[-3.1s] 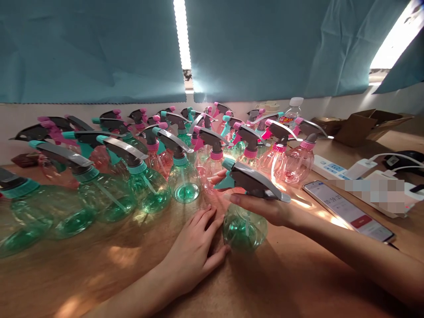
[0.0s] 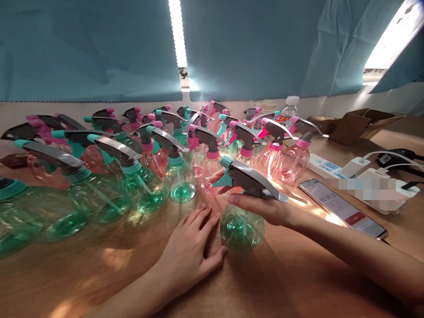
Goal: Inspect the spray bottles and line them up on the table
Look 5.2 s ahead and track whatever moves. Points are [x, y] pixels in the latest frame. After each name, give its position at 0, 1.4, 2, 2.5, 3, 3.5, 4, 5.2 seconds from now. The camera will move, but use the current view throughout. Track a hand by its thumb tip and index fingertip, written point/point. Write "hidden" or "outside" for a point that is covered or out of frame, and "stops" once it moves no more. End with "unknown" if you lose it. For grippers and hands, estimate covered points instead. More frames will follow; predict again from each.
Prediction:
right hand: [225, 199]/[217, 179] [225, 195]/[238, 198] [224, 198]/[208, 176] [223, 198]/[208, 167] [223, 199]/[210, 176] [223, 199]/[211, 178] [224, 196]/[233, 196] [224, 198]/[210, 176]

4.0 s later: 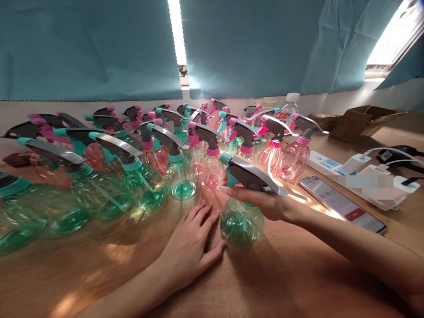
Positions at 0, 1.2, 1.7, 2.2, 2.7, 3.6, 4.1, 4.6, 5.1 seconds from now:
green spray bottle with grey and teal trigger: [243, 208] [243, 209] [243, 209] [244, 209] [246, 210] [244, 214] [143, 287] hidden outside
left hand: [223, 240]/[223, 213] [223, 241]/[221, 212] [222, 240]/[222, 213] [223, 242]/[222, 213] [224, 241]/[223, 213] [228, 250]/[227, 210] [167, 296]/[149, 237] unknown
right hand: [224, 191]/[233, 192] [224, 193]/[210, 172] [224, 195]/[214, 179] [224, 196]/[218, 178] [225, 193]/[244, 194] [220, 197]/[217, 178] [60, 292]/[88, 246] unknown

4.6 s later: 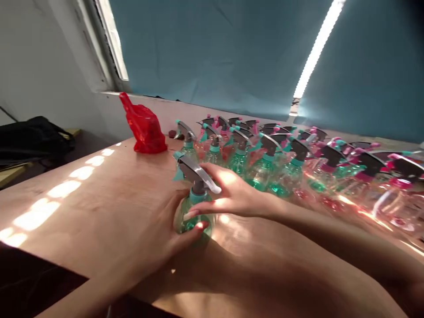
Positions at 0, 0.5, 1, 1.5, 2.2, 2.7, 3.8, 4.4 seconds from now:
green spray bottle with grey and teal trigger: [197, 205] [158, 165] [164, 156] stops
green spray bottle with grey and teal trigger: [189, 150] [189, 150] [188, 159] [188, 159] [186, 184] [269, 224] [358, 210] [356, 210]
left hand: [196, 214]/[190, 193] [159, 168]/[152, 157] [166, 157]/[160, 149] [167, 157]/[161, 149] [162, 189]/[156, 172] [288, 255]/[272, 201] [341, 239]/[339, 201] [333, 235]/[330, 205]
right hand: [189, 217]/[188, 178] [179, 134]/[183, 119] [178, 136]/[185, 127] [179, 136]/[184, 128] [173, 155]/[175, 141] [301, 215]/[285, 183] [376, 188]/[359, 173] [368, 190]/[355, 166]

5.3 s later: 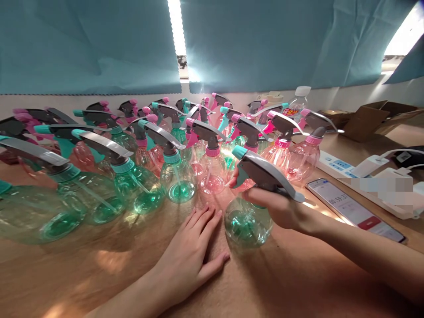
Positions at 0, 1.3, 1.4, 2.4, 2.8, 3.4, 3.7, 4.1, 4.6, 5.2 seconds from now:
right hand: [244, 195]/[239, 188] [235, 199]/[210, 170] [236, 198]/[210, 170] [231, 197]/[210, 170] [239, 198]/[212, 175] [242, 200]/[216, 180] [245, 204]/[227, 189] [244, 209]/[225, 190] [233, 207]/[217, 174] [234, 208]/[216, 169]

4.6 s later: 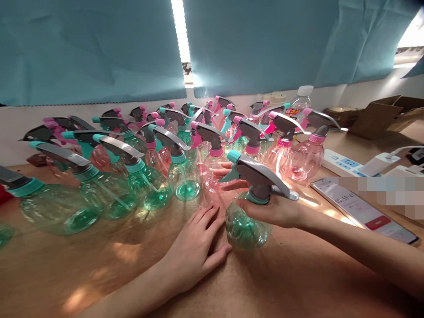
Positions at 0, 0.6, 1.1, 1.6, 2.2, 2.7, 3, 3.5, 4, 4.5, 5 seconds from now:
right hand: [235, 202]/[220, 172] [236, 204]/[219, 167] [236, 204]/[217, 170] [236, 203]/[217, 165] [239, 204]/[223, 183] [239, 202]/[224, 186] [234, 203]/[218, 166] [233, 204]/[220, 159] [232, 203]/[216, 175] [234, 200]/[212, 169] [238, 200]/[217, 182]

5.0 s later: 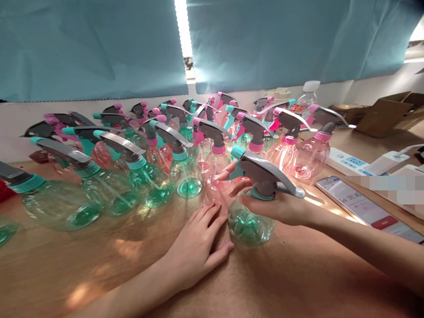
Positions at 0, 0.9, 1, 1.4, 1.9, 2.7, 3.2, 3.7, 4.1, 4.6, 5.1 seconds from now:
green spray bottle with grey and teal trigger: [255, 207] [257, 206] [257, 206] [256, 206] [256, 206] [257, 207] [258, 205] [262, 204] [253, 214] outside outside
left hand: [232, 245]/[231, 216] [231, 245]/[231, 213] [231, 245]/[230, 214] [232, 246]/[231, 215] [231, 246]/[230, 215] [232, 246]/[230, 215] [231, 243]/[231, 216] [232, 241]/[233, 208] [243, 252]/[232, 203] outside/[124, 267] outside
right hand: [242, 199]/[220, 180] [241, 198]/[220, 174] [242, 197]/[217, 169] [239, 196]/[220, 164] [241, 196]/[222, 167] [248, 197]/[233, 182] [245, 198]/[230, 186] [244, 197]/[221, 164] [233, 201]/[220, 172] outside/[34, 282] outside

